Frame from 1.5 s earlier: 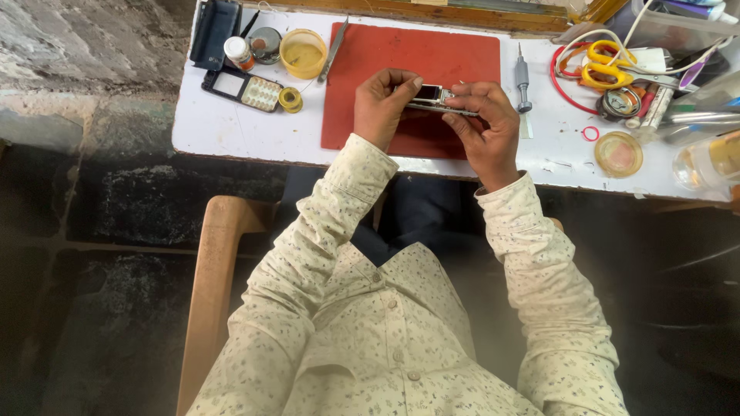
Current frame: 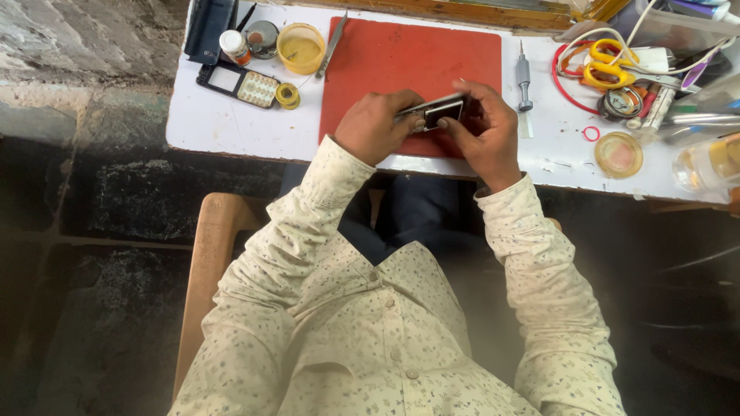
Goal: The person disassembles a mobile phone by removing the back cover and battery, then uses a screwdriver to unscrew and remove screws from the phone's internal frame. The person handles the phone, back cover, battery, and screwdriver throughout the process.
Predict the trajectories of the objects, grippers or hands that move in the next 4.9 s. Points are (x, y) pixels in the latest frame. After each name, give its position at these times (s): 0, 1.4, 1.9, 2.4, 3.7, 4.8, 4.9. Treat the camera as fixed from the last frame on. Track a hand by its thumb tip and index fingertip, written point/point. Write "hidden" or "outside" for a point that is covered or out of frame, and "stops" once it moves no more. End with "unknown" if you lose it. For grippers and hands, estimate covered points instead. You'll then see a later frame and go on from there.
partly disassembled keypad phone: (424, 113) (427, 112) (448, 93) (436, 106) (440, 115) stops
left hand: (420, 120)/(420, 109) (418, 109)/(414, 96) (448, 114)/(436, 96) (426, 107)/(408, 67) (428, 117)/(423, 101) stops
right hand: (440, 121)/(455, 87) (441, 117)/(458, 91) (463, 106)/(472, 73) (451, 112)/(449, 99) (446, 115)/(451, 103) (445, 121)/(453, 105) (446, 121)/(454, 105)

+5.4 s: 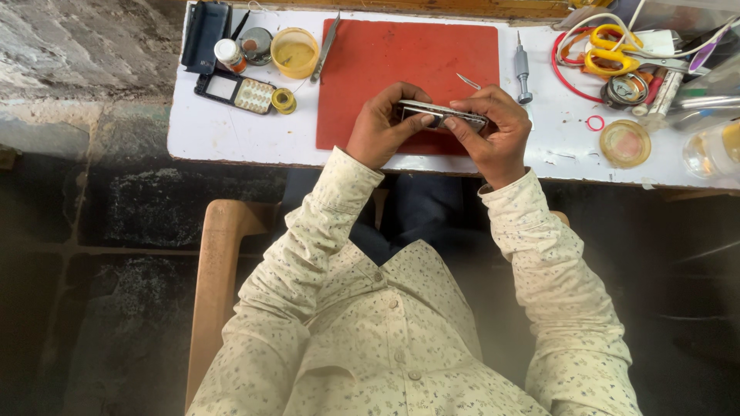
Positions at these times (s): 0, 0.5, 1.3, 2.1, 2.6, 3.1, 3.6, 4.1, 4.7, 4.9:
partly disassembled keypad phone: (442, 114) (443, 118) (440, 111) (438, 107) (439, 108) (431, 100) stops
left hand: (431, 119)/(426, 103) (432, 124)/(429, 109) (427, 110)/(424, 101) (428, 110)/(422, 98) (430, 100)/(419, 94) (415, 84)/(410, 87) (416, 87)/(410, 90) (415, 86)/(409, 90) (420, 91)/(412, 92) (418, 90)/(410, 86)
right hand: (446, 119)/(453, 104) (448, 119)/(450, 113) (451, 112)/(456, 102) (458, 106)/(460, 98) (463, 99)/(466, 85) (454, 117)/(451, 101) (440, 117)/(444, 105) (439, 115)/(441, 104) (449, 116)/(441, 110) (446, 115)/(439, 111)

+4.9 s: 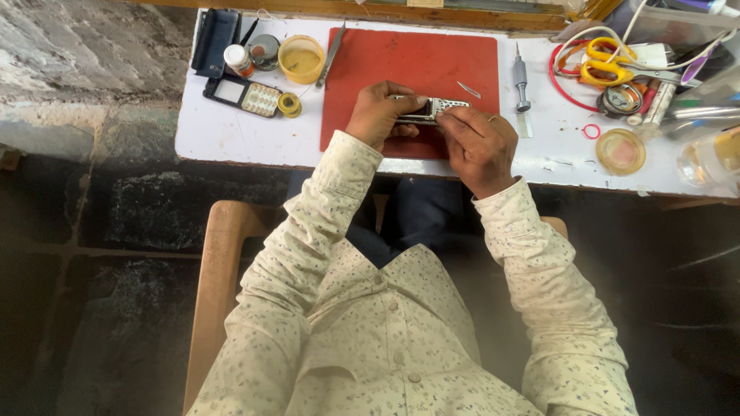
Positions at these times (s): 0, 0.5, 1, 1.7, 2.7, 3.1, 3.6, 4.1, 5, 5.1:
partly disassembled keypad phone: (428, 111) (438, 115) (445, 110) (441, 102) (442, 105) (442, 105) (436, 101) (437, 101) (437, 108) (440, 107)
left hand: (420, 98)/(411, 94) (430, 106)/(422, 94) (427, 130)/(429, 111) (417, 130)/(409, 85) (415, 100)/(407, 79) (411, 94)/(404, 80) (408, 90)/(400, 71) (418, 93)/(421, 87) (412, 93)/(414, 81) (417, 97)/(419, 78)
right hand: (446, 122)/(440, 119) (452, 120)/(462, 83) (459, 129)/(462, 103) (459, 120)/(480, 82) (467, 120)/(482, 86) (467, 119)/(481, 84) (463, 117)/(477, 84) (464, 116)/(477, 84) (470, 109)/(470, 88) (467, 106)/(469, 84)

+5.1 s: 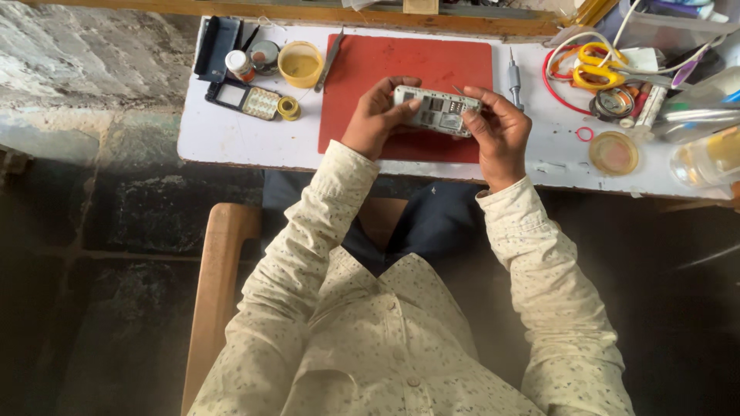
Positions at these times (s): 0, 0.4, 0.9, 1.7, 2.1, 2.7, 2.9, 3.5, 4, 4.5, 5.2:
partly disassembled keypad phone: (437, 111) (443, 116) (441, 123) (445, 101) (432, 112) (425, 121) stops
left hand: (415, 101)/(417, 83) (426, 118)/(428, 103) (430, 133)/(431, 115) (444, 117)/(446, 102) (420, 117)/(427, 106) (420, 123)/(413, 112) (421, 122)/(414, 112) (422, 120)/(415, 114) (419, 116)/(414, 108) stops
right hand: (463, 110)/(466, 89) (450, 123)/(454, 111) (449, 125)/(457, 121) (431, 139)/(446, 111) (441, 124)/(466, 102) (437, 131)/(447, 103) (437, 133)/(443, 105) (435, 133)/(444, 102) (435, 131)/(456, 108) (430, 132)/(453, 109) (452, 120)/(461, 109)

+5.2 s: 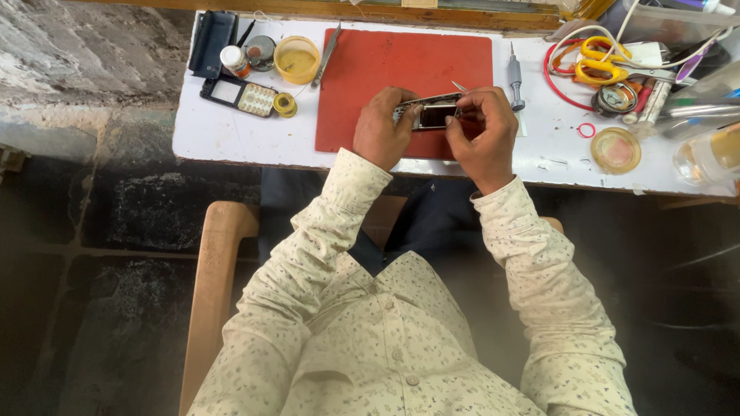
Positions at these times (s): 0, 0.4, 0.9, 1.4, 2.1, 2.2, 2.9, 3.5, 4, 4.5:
partly disassembled keypad phone: (423, 113) (420, 112) (420, 116) (427, 120) (426, 120) (426, 120) (428, 119) (433, 110) (444, 124) (446, 126)
left hand: (416, 106)/(413, 101) (409, 97)/(410, 88) (419, 101)/(409, 86) (438, 121)/(424, 101) (432, 117)/(428, 116) (433, 116)/(429, 115) (432, 113)/(431, 108) (431, 102)/(429, 97) (441, 109)/(443, 99) (442, 112)/(441, 100)
right hand: (452, 116)/(461, 105) (450, 118)/(458, 104) (464, 109)/(473, 99) (453, 113)/(457, 93) (451, 117)/(451, 108) (450, 116)/(450, 108) (453, 115)/(450, 104) (454, 108)/(459, 85) (464, 107)/(463, 91) (460, 113)/(462, 94)

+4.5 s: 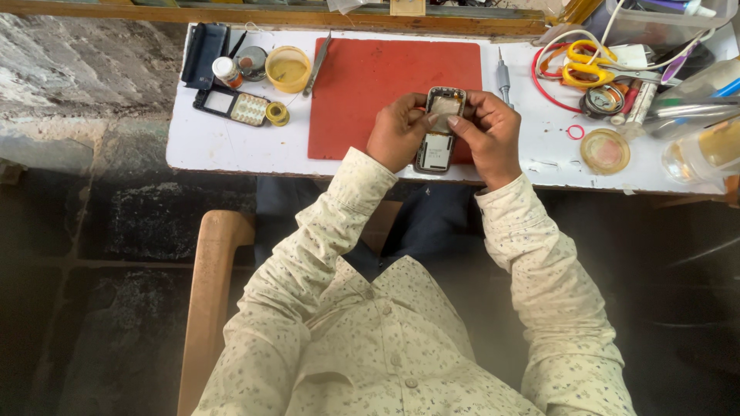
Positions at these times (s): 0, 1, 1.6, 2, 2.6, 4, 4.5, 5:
partly disassembled keypad phone: (439, 131) (438, 131) (441, 136) (439, 123) (443, 122) (431, 102) stops
left hand: (435, 116)/(434, 105) (444, 99)/(442, 100) (453, 104)/(446, 100) (445, 90)/(443, 90) (438, 116)/(443, 102) (427, 92)/(427, 66) stops
right hand: (452, 117)/(454, 99) (451, 119)/(455, 103) (463, 101)/(460, 106) (449, 117)/(452, 86) (452, 114)/(452, 86) (444, 145)/(448, 78) (445, 136)/(453, 77) (447, 134)/(452, 85)

